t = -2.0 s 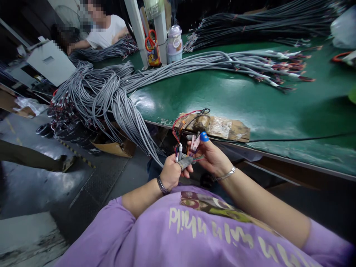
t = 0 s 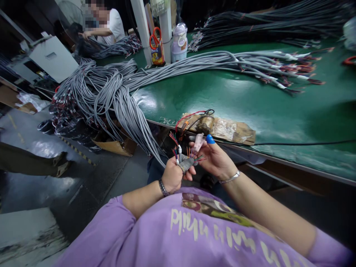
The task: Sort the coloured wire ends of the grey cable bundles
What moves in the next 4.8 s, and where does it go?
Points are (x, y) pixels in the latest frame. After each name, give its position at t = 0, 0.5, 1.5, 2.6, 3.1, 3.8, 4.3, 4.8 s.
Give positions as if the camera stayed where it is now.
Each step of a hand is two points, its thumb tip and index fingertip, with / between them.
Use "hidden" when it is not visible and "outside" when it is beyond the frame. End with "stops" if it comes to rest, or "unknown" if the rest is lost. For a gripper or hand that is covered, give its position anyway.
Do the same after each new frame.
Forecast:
grey cable bundle with coloured wire ends: (179, 154) (177, 154) (178, 156) (180, 156) (185, 152) (184, 156) (186, 160) (185, 161)
left hand: (193, 158)/(191, 164) (190, 157)/(189, 163) (191, 160)/(188, 165) (191, 160)/(188, 167) (197, 157)/(193, 163) (196, 161)/(191, 167) stops
right hand: (206, 134)/(198, 141) (205, 133)/(195, 141) (213, 133)/(198, 143) (195, 157)/(196, 161) (202, 131)/(197, 146) (214, 136)/(197, 149) (194, 161)/(195, 163) (191, 159)/(195, 162)

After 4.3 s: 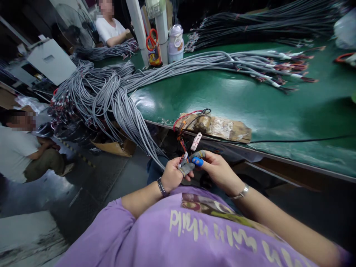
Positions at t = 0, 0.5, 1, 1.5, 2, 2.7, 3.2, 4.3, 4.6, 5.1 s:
grey cable bundle with coloured wire ends: (184, 159) (183, 160) (184, 159) (177, 156) (175, 155) (171, 153) (178, 152) (180, 153) (176, 154) (177, 152)
left hand: (195, 164)/(190, 169) (194, 162)/(188, 165) (194, 164)/(189, 168) (188, 158)/(186, 164) (186, 157)/(185, 163) (185, 156)/(183, 164) (192, 156)/(189, 162) (194, 158)/(189, 164) (189, 159)/(186, 165) (190, 153)/(188, 161)
right hand: (192, 160)/(193, 162) (189, 158)/(194, 161) (188, 159)/(191, 160) (188, 156)/(192, 159) (189, 160)/(193, 161) (203, 142)/(195, 150) (204, 133)/(196, 146) (205, 129)/(192, 142) (198, 134)/(194, 140) (203, 131)/(193, 140)

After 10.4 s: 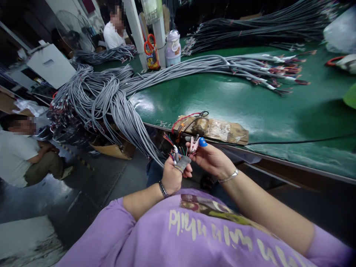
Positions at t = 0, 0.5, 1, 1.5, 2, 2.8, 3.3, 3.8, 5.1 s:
grey cable bundle with coloured wire ends: (175, 154) (175, 153) (175, 154) (176, 160) (184, 163) (180, 154) (180, 157) (175, 153) (178, 153)
left hand: (188, 156)/(187, 163) (189, 154)/(187, 162) (189, 156)/(188, 163) (187, 163)/(185, 168) (195, 169)/(191, 172) (193, 158)/(192, 166) (193, 161)/(192, 167) (188, 155)/(188, 162) (191, 154)/(190, 162)
right hand: (198, 138)/(192, 142) (197, 139)/(192, 141) (199, 138)/(191, 142) (193, 163)/(192, 163) (191, 165)/(195, 167) (200, 134)/(191, 143) (206, 133)/(191, 145) (199, 136)/(192, 143) (199, 137)/(191, 142)

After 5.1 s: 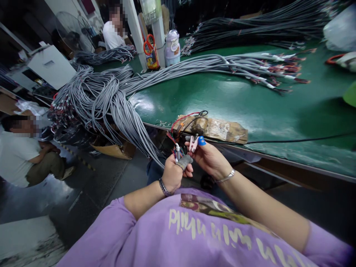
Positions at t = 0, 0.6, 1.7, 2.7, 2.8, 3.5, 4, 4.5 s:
grey cable bundle with coloured wire ends: (177, 153) (175, 156) (175, 154) (181, 156) (177, 155) (176, 160) (178, 159) (181, 160)
left hand: (191, 154)/(189, 161) (189, 159)/(187, 166) (189, 156)/(188, 163) (188, 164)/(187, 166) (187, 161)/(186, 165) (187, 162)/(187, 168) (188, 160)/(188, 168) (193, 162)/(196, 163)
right hand: (198, 137)/(191, 141) (198, 135)/(191, 143) (201, 131)/(193, 140) (201, 156)/(201, 159) (201, 157)/(201, 160) (196, 164)/(195, 163) (197, 163)/(196, 162) (204, 159)/(203, 157)

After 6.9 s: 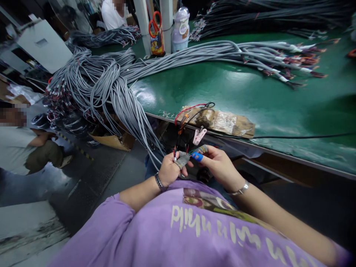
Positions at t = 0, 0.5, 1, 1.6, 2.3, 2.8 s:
grey cable bundle with coloured wire ends: (176, 156) (174, 156) (174, 157) (181, 163) (177, 158) (176, 158)
left hand: (190, 155)/(190, 164) (186, 152)/(186, 160) (188, 155)/(185, 164) (198, 166)/(189, 172) (189, 158)/(186, 167) (189, 158)/(185, 166)
right hand: (193, 155)/(196, 157) (191, 159)/(194, 163) (194, 156)/(195, 158) (202, 149)/(208, 154) (191, 162)/(196, 163) (196, 157)/(200, 163)

